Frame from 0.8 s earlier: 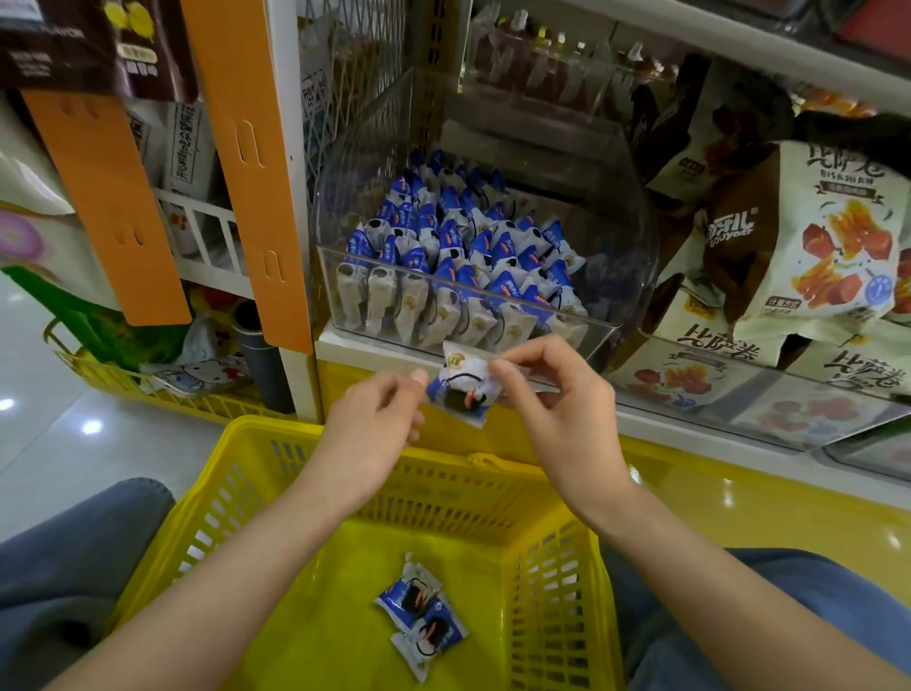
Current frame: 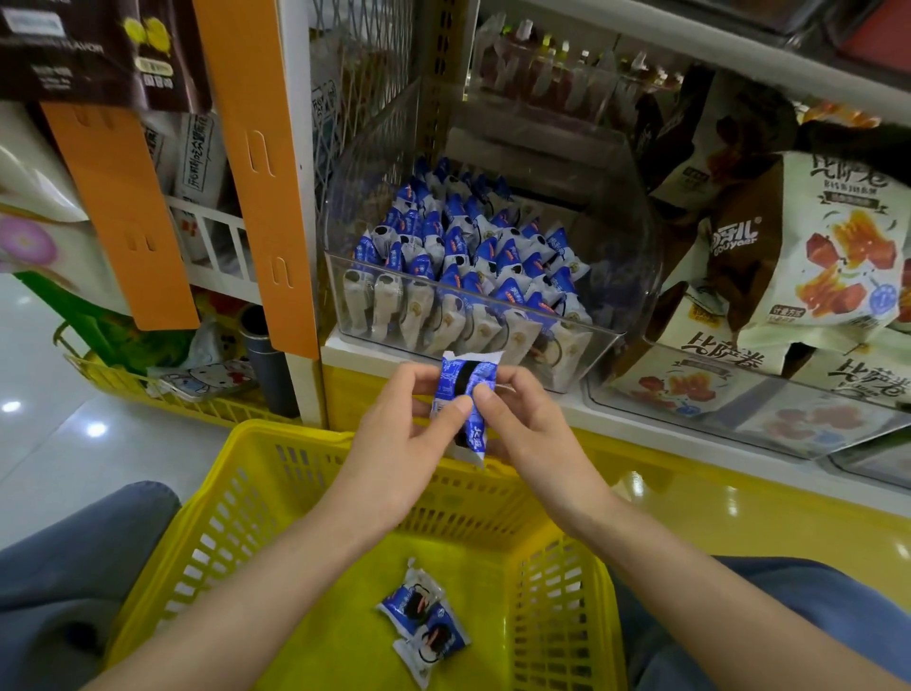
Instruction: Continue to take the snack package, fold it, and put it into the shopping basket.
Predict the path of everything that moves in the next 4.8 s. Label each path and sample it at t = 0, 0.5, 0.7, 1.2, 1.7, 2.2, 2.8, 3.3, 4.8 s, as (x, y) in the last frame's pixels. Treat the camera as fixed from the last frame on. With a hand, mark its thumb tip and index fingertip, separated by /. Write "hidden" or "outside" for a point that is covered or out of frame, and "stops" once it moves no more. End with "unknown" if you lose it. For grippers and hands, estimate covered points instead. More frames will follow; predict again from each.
blue and white snack packet: (464, 400) (460, 403) (460, 402) (455, 418) (461, 400) (452, 380) (474, 342) (531, 148) hidden
left hand: (468, 393)/(461, 375) (438, 388)/(456, 364) (441, 390)/(457, 365) (441, 387)/(452, 395) (435, 395)/(456, 367) (433, 365)/(447, 345) (455, 310)/(464, 287) (423, 261)/(419, 286) (423, 271)/(420, 285)
right hand: (472, 389)/(461, 376) (458, 396)/(461, 379) (459, 395)/(460, 378) (447, 398)/(448, 380) (444, 415)/(449, 358) (433, 417)/(460, 342) (487, 347)/(475, 332) (537, 131)/(548, 141) (483, 177)/(475, 199)

